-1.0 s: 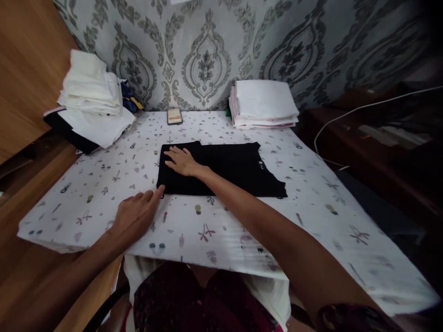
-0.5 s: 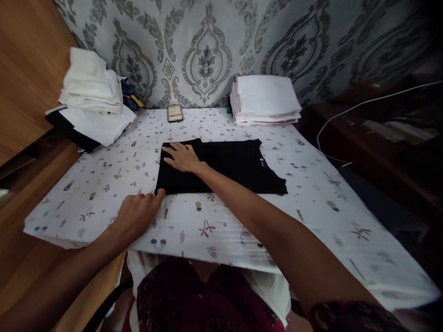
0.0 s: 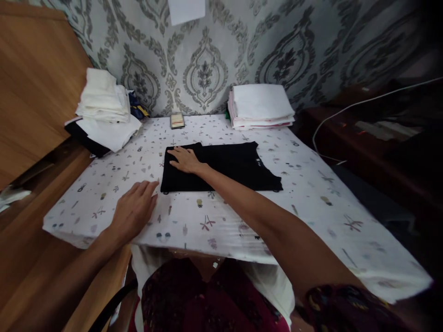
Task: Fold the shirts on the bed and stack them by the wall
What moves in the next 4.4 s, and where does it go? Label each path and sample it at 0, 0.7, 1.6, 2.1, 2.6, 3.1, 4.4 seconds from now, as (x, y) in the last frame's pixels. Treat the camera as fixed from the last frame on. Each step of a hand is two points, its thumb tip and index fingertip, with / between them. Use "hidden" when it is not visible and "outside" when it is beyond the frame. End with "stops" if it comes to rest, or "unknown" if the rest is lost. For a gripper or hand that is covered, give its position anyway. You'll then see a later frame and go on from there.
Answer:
black sleeveless shirt: (218, 167) (216, 170) (206, 163) (189, 163) (188, 164) (189, 169) (188, 168)
left hand: (153, 197)/(157, 190) (238, 148)/(239, 148) (222, 127)/(221, 120) (172, 143)/(172, 140) (170, 145)/(168, 141) (184, 150)/(179, 144) (190, 149)/(187, 143)
right hand: (170, 162)/(167, 152) (282, 179)/(284, 180) (238, 157)/(242, 159) (167, 176)/(163, 174) (155, 183)/(157, 182) (204, 131)/(198, 132) (217, 161)/(213, 162)

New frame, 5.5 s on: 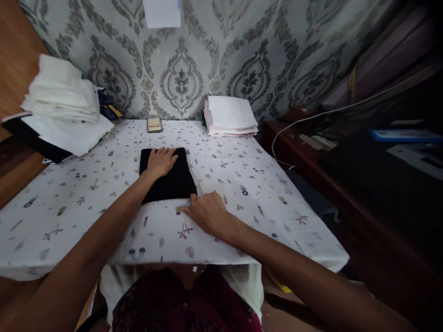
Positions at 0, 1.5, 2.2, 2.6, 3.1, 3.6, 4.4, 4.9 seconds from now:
black sleeveless shirt: (168, 176) (164, 173) (162, 165) (162, 162) (170, 160) (230, 149) (233, 106) hidden
left hand: (176, 156)/(176, 150) (153, 146)/(154, 145) (163, 182)/(170, 168) (145, 166)/(150, 157) (148, 142)/(149, 139) (220, 135)/(216, 126) (221, 97)/(220, 93) unknown
right hand: (179, 208)/(193, 206) (194, 187)/(195, 184) (186, 171)/(192, 164) (174, 166)/(181, 152) (201, 148)/(198, 146) (254, 135)/(253, 130) (259, 95)/(256, 90) unknown

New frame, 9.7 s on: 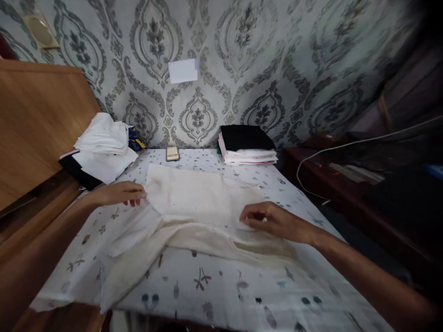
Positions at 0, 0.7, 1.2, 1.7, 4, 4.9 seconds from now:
cream lace-trimmed shirt: (194, 214) (195, 212) (206, 208) (205, 207) (206, 206) (190, 205)
left hand: (148, 196)/(143, 203) (145, 158)/(144, 156) unknown
right hand: (244, 221)/(243, 225) (242, 174)/(242, 176) (241, 175)/(239, 178) (241, 175)/(240, 178) (241, 175)/(239, 178) (243, 170)/(241, 169)

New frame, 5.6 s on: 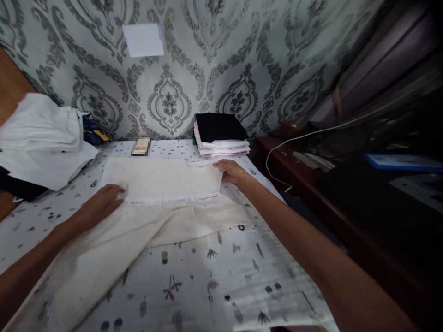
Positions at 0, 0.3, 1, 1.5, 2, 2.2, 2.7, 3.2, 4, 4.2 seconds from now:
cream lace-trimmed shirt: (156, 207) (156, 205) (168, 203) (153, 205) (157, 206) (159, 204) (150, 214) (161, 223) (156, 227) (157, 225)
left hand: (121, 197)/(124, 192) (125, 192)/(128, 189) (140, 189)/(141, 181) (89, 225)/(90, 224) (66, 209)/(79, 209) (70, 237)/(76, 215) (20, 290)/(48, 275) (119, 242)/(126, 218) (53, 327)/(75, 273) outside/(74, 301)
right hand: (212, 164)/(219, 164) (218, 161)/(224, 160) (219, 164)/(216, 161) (222, 201)/(223, 197) (237, 214)/(235, 200) (229, 224)/(226, 212) (217, 235)/(207, 240) (201, 231)/(195, 220) (193, 296)/(184, 263) (192, 271)/(185, 268)

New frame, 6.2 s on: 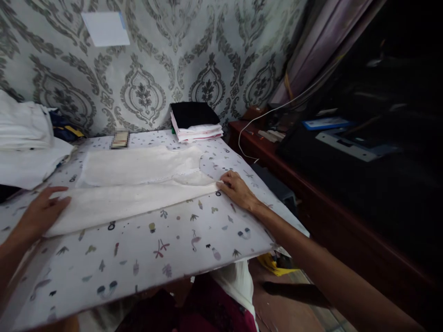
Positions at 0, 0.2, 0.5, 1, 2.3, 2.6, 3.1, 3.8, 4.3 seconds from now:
cream lace-trimmed shirt: (142, 183) (141, 183) (143, 182) (148, 181) (144, 181) (144, 181) (143, 178) (151, 187) (151, 185)
left hand: (70, 193)/(67, 189) (73, 196)/(66, 192) (71, 193)/(69, 186) (140, 190)/(134, 192) unknown
right hand: (217, 182)/(221, 189) (217, 184)/(223, 189) (216, 184)/(222, 188) (216, 183)/(223, 188) (221, 182)/(218, 179) (211, 179)/(204, 175) (160, 191)/(155, 179) (164, 147)/(160, 145) (169, 160)/(167, 164)

